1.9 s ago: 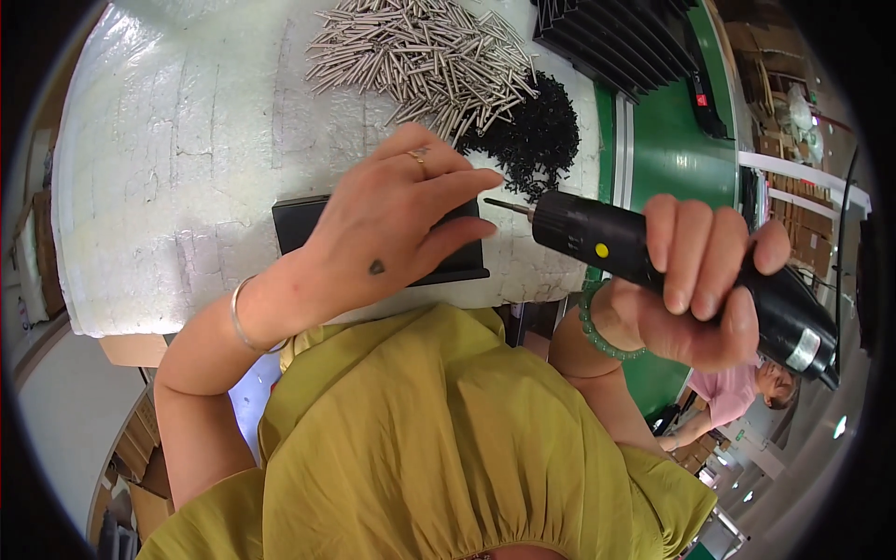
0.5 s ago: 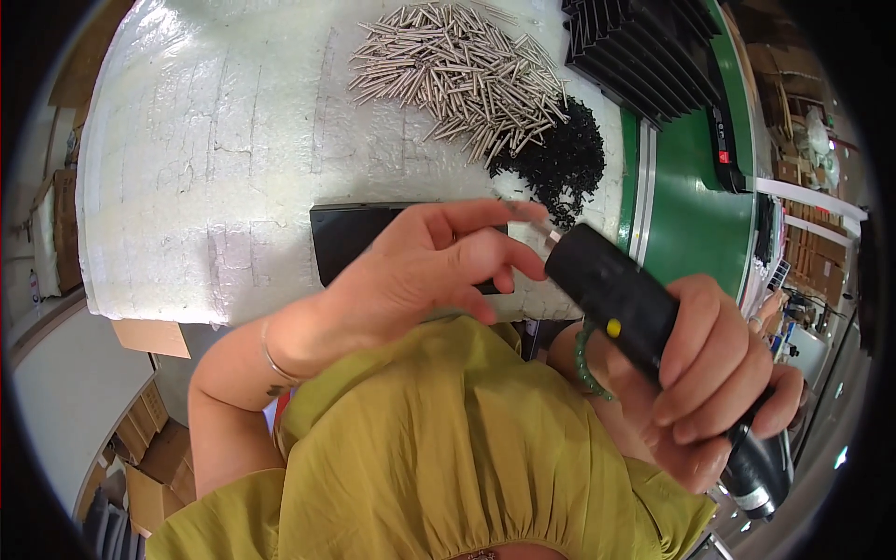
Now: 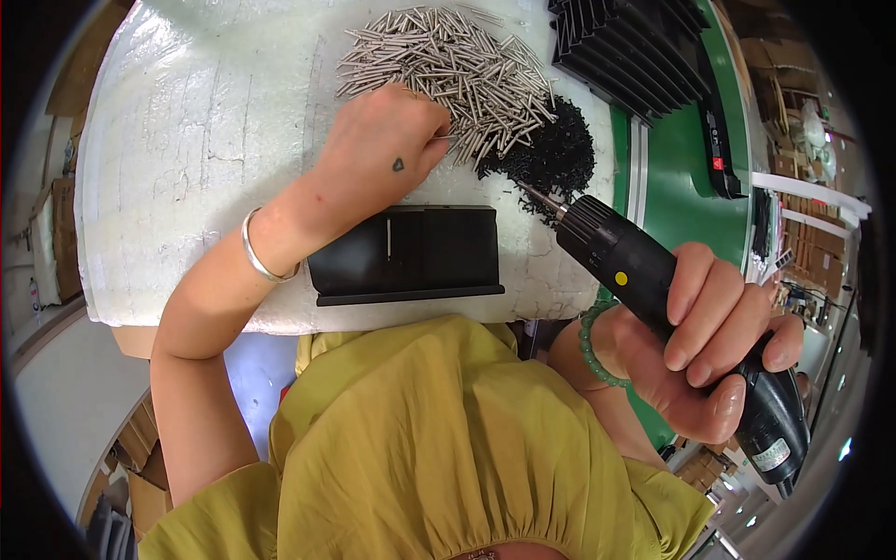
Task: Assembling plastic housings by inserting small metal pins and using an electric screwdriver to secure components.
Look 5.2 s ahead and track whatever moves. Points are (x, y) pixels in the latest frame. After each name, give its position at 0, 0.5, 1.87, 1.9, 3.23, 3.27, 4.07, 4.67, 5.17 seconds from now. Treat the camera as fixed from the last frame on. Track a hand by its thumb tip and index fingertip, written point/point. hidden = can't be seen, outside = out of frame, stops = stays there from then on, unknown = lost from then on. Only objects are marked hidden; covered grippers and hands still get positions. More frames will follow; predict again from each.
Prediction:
black electric screwdriver: (679, 315) (598, 315) (522, 289) (521, 286) (582, 325) (581, 322) (631, 312) (670, 247) (691, 303)
black plastic housing: (406, 253) (412, 254) (400, 257) (400, 257) (176, 148) stops
black plastic housing: hidden hidden hidden hidden outside outside (389, 171) (409, 269) (409, 269)
small metal pin: (447, 137) (413, 220) (417, 221) (416, 221) hidden hidden hidden hidden hidden
left hand: (441, 139)/(438, 130) (390, 235)/(399, 222) (404, 248)/(405, 235) (405, 250)/(405, 235) outside outside (324, 200)/(369, 87) (431, 250)/(449, 196) (509, 216)/(513, 204)
right hand: (720, 411)/(773, 364) (610, 395)/(685, 330) (477, 340)/(546, 280) (477, 341)/(541, 279) (485, 319)/(568, 237) (486, 320)/(566, 238) (543, 330)/(621, 283) (656, 228)/(704, 205) (720, 358)/(766, 318)

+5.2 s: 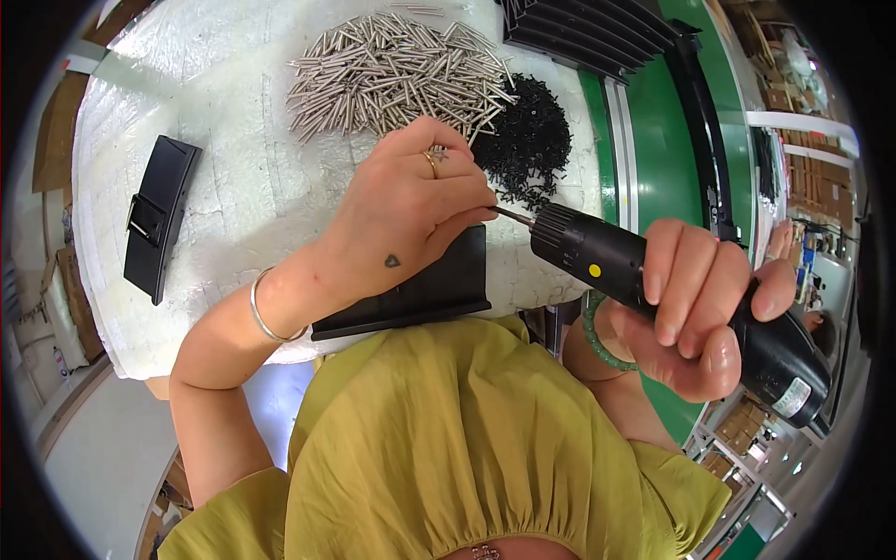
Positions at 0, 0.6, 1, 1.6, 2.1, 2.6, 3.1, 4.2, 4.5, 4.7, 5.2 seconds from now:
black electric screwdriver: (675, 294) (678, 321) (662, 321) (661, 304) (610, 289) (530, 311) (506, 313) (420, 327) (395, 340) (389, 337) (363, 353)
black plastic housing: (402, 280) (402, 280) (402, 280) (402, 280) (402, 280) (383, 285) (379, 285) (376, 281) (378, 280) (376, 278) (370, 279)
small metal pin: hidden hidden hidden hidden (367, 219) (390, 250) (395, 250) (419, 252) (428, 248) (430, 248) (435, 246)
left hand: (483, 215)/(483, 203) (487, 233)/(499, 220) (475, 237)/(490, 216) (354, 168)/(374, 154) (346, 235)/(352, 225) (354, 271)/(357, 265) (355, 269)/(359, 262) (383, 297)/(375, 298) (387, 292)/(391, 282) stops
right hand: (713, 353)/(765, 304) (729, 403)/(784, 350) (701, 390)/(758, 348) (689, 340)/(737, 294) (651, 351)/(715, 284) (529, 385)/(603, 315) (509, 379)/(572, 324) (409, 391)/(444, 332) (394, 403)/(416, 363) (390, 403)/(404, 362) (363, 437)/(361, 420)

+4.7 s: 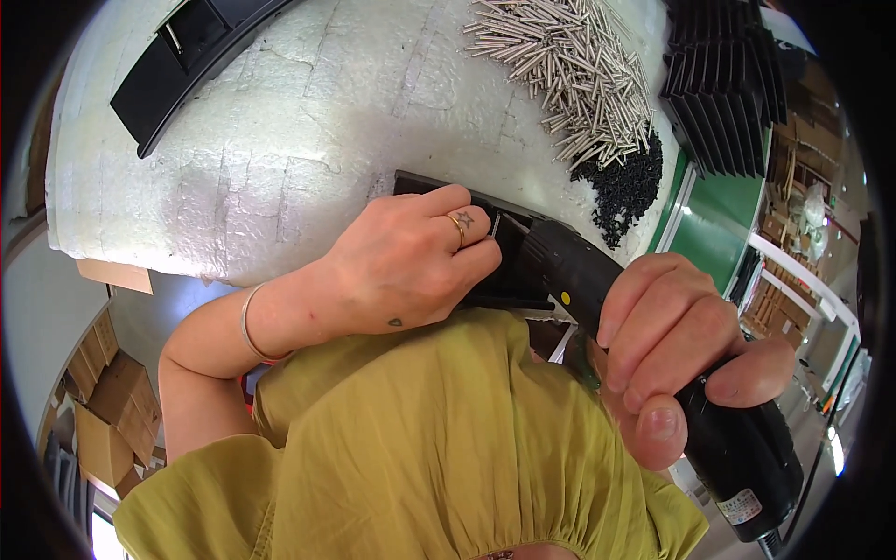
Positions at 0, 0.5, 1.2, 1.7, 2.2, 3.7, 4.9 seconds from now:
black electric screwdriver: (672, 361) (639, 369) (647, 354) (715, 312) (719, 312) (733, 351) (708, 374)
black plastic housing: (486, 245) (482, 243) (482, 241) (490, 255) (532, 261) (532, 261) (524, 261)
small metal pin: (496, 224) (497, 225) (498, 225) (519, 242) stops
left hand: (463, 256)/(482, 249) (471, 258)/(476, 252) (465, 265)/(478, 253) (466, 302)/(526, 229) (526, 258)/(568, 205) (598, 141)/(621, 134) (503, 240)/(517, 235)
right hand: (634, 419)/(722, 391) (587, 453)/(690, 437) (609, 436)/(702, 404) (737, 323)/(779, 297) (731, 307)/(768, 290) (741, 382)/(780, 367) (696, 416)/(748, 399)

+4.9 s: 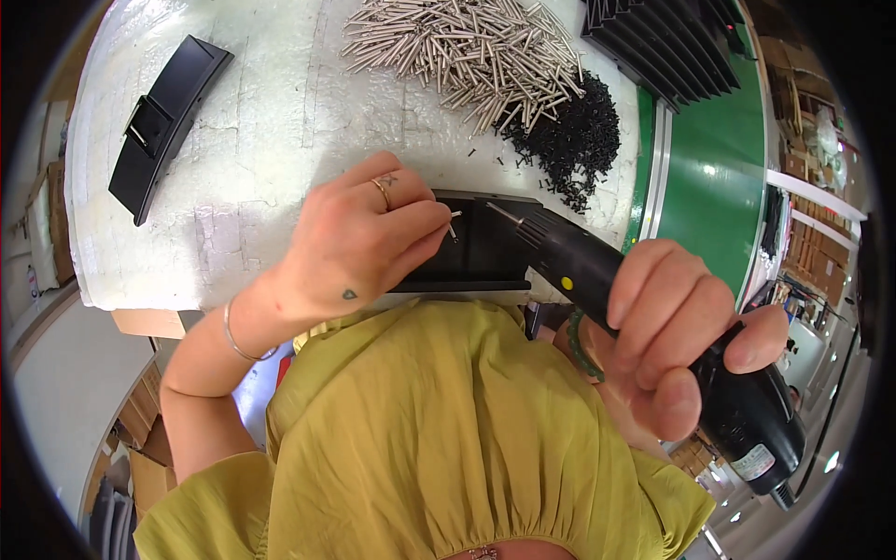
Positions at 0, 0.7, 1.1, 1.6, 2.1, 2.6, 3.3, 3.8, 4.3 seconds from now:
black electric screwdriver: (669, 333) (647, 322) (635, 321) (627, 300) (675, 217) (705, 268) (703, 327) (720, 303) (721, 303)
black plastic housing: (445, 245) (447, 246) (446, 246) (445, 244) (439, 244) (423, 236) (416, 220) stops
left hand: (435, 230)/(442, 222) (434, 222)/(440, 211) (430, 222)/(440, 211) (441, 222)/(435, 222) (431, 277)/(459, 217) (391, 230)/(410, 187) (475, 214)/(488, 193) (443, 130)/(475, 118) (458, 116)/(477, 108)
right hand: (663, 395)/(743, 362) (623, 373)/(719, 330) (613, 369)/(708, 330) (581, 343)/(679, 313) (697, 214)/(753, 161) (750, 314)/(821, 263) (735, 428)/(804, 378) (745, 358)/(796, 321) (739, 346)/(790, 312)

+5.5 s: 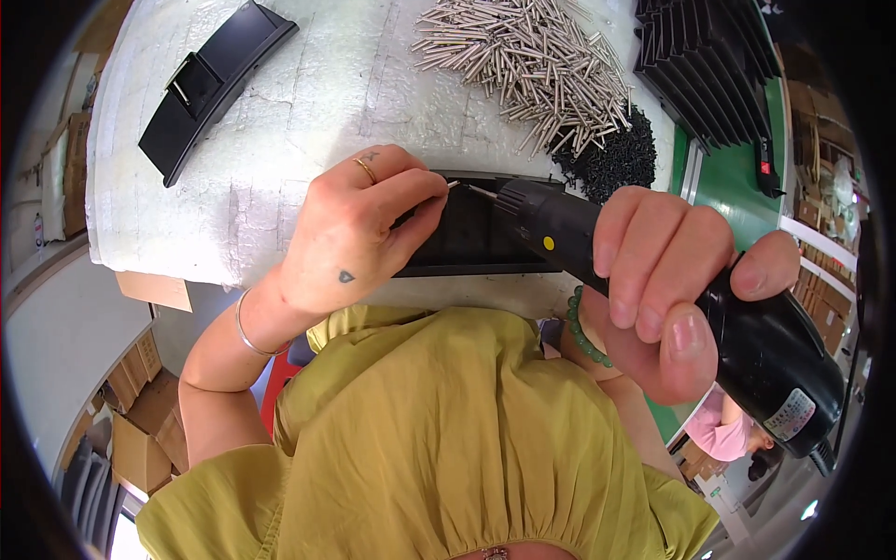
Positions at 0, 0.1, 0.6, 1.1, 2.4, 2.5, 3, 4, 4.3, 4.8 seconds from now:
black electric screwdriver: (679, 287) (670, 283) (658, 284) (614, 293) (734, 319) (732, 330) (728, 342) (732, 331) (727, 330) (718, 329)
black plastic housing: (462, 227) (457, 227) (455, 226) (455, 225) (477, 241) stops
small metal pin: (451, 185) (449, 186) (456, 188) (461, 194) hidden hidden hidden (452, 217) (452, 217) hidden
small metal pin: hidden hidden hidden hidden hidden hidden hidden (499, 143) (519, 135) (501, 191)
left hand: (430, 202)/(436, 193) (429, 203)/(435, 193) (435, 205)/(444, 194) (449, 225)/(450, 213) (537, 208)/(548, 182) (538, 205)/(550, 188) (540, 210)/(552, 194) (498, 143)/(485, 137) (507, 135)/(495, 132) (467, 192)/(484, 178)
right hand: (678, 340)/(757, 278) (669, 333)/(751, 275) (629, 330)/(731, 269) (529, 324)/(659, 268) (762, 373)/(812, 339) (758, 402)/(812, 364) (750, 420)/(809, 388) (738, 368)/(790, 346) unknown

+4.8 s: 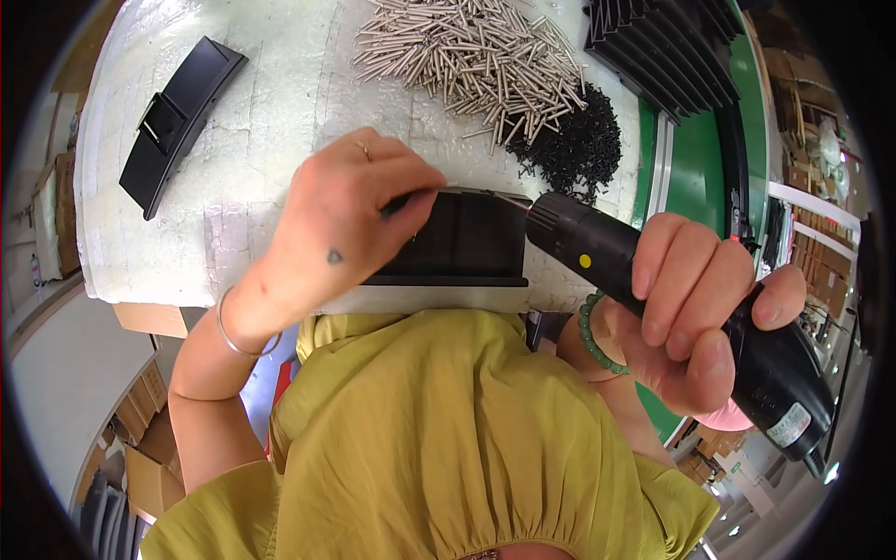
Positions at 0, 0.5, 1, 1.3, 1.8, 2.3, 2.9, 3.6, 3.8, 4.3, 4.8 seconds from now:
black electric screwdriver: (686, 301) (644, 303) (632, 289) (605, 296) (623, 292) (739, 282) (638, 256) (614, 306) (645, 300) (701, 281) (699, 268)
black plastic housing: (434, 239) (433, 243) (432, 240) (430, 242) (435, 243) (280, 147) (168, 100) (144, 141) stops
black plastic housing: hidden hidden hidden hidden hidden hidden hidden outside hidden (420, 225) (436, 253)
left hand: (420, 194)/(434, 178) (420, 216)/(426, 206) (421, 214)/(423, 207) (418, 216)/(429, 204) (424, 217)/(431, 207) (225, 210)/(273, 98) (195, 134)/(143, 49) outside unknown
right hand: (699, 352)/(771, 312) (632, 355)/(724, 302) (607, 337)/(703, 277) (534, 325)/(643, 274) (590, 334)/(673, 277) (784, 306)/(805, 261) (558, 271)/(606, 197) (525, 296)/(581, 236) (552, 299)/(621, 238) (696, 297)/(738, 263) (685, 245)/(731, 226)

